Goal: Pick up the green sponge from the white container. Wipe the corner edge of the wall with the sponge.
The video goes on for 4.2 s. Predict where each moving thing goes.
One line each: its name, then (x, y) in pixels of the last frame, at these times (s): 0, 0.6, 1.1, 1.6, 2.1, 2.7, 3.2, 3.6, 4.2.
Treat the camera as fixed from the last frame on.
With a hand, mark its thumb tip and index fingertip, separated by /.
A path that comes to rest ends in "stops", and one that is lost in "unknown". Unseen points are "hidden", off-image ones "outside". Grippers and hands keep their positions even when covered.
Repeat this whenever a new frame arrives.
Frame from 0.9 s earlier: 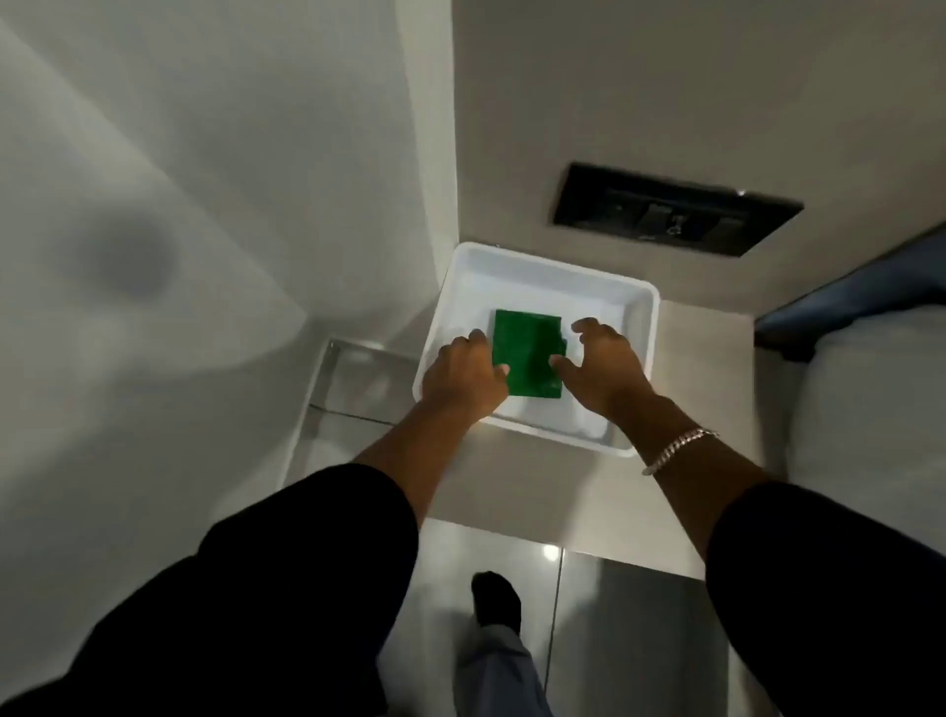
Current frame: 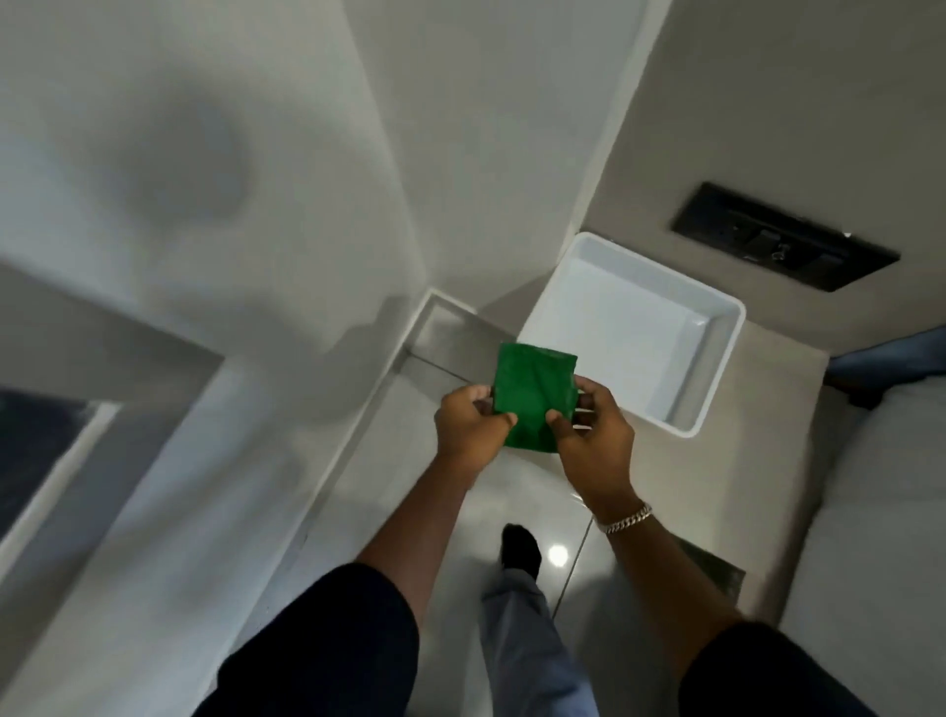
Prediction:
green sponge cloth: (534, 395) (305, 644) (307, 618) (304, 561) (292, 586) (277, 615) (266, 627) (298, 572) (266, 632)
left hand: (514, 423)/(511, 402) (287, 674)/(286, 648) (276, 653)/(269, 638) (270, 697)/(237, 682) (271, 695)/(236, 681) (272, 696)/(237, 681) (264, 709)/(228, 694) stops
right hand: (554, 414)/(570, 381) (327, 652)/(330, 624) (320, 627)/(330, 603) (290, 579)/(309, 541) (279, 602)/(294, 565) (267, 634)/(274, 595) (258, 644)/(273, 609) (293, 583)/(303, 552) (268, 648)/(267, 615)

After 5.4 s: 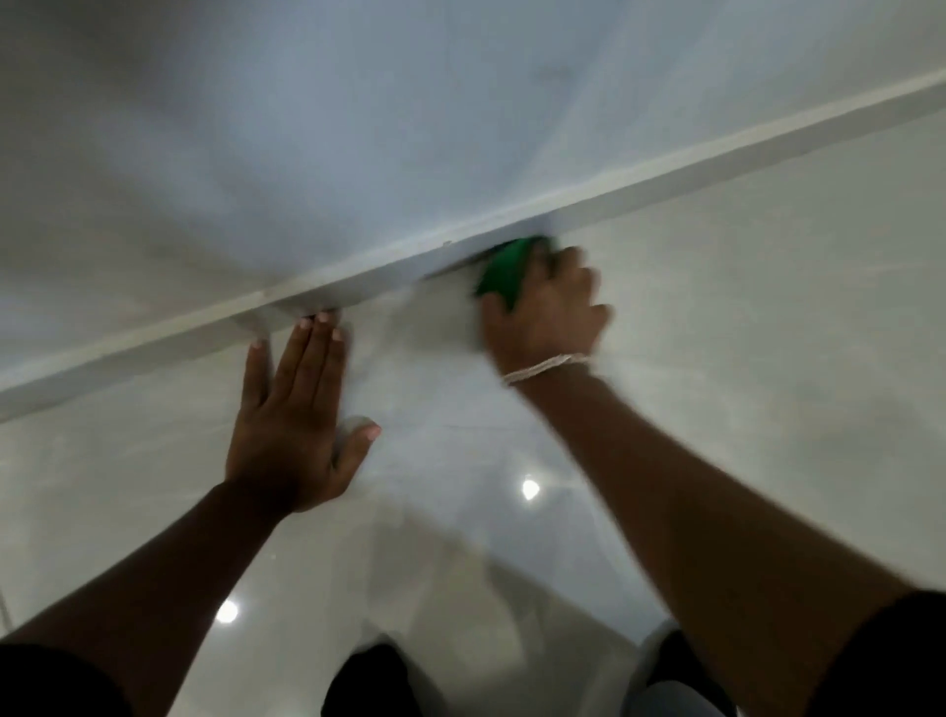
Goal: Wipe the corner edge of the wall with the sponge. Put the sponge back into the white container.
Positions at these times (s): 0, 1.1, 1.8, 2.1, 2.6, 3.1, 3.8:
green sponge cloth: (516, 272) (627, 239) (565, 256) (363, 324) (656, 227) (450, 324) hidden
left hand: (369, 419)/(332, 336) (369, 418)/(331, 335) (368, 419)/(330, 335) (369, 419)/(339, 340) (365, 421)/(331, 338) (381, 383)/(344, 326) unknown
right hand: (491, 290)/(546, 243) (611, 230)/(667, 209) (557, 251)/(605, 226) (354, 308)/(405, 288) (654, 214)/(687, 212) (439, 315)/(461, 282) unknown

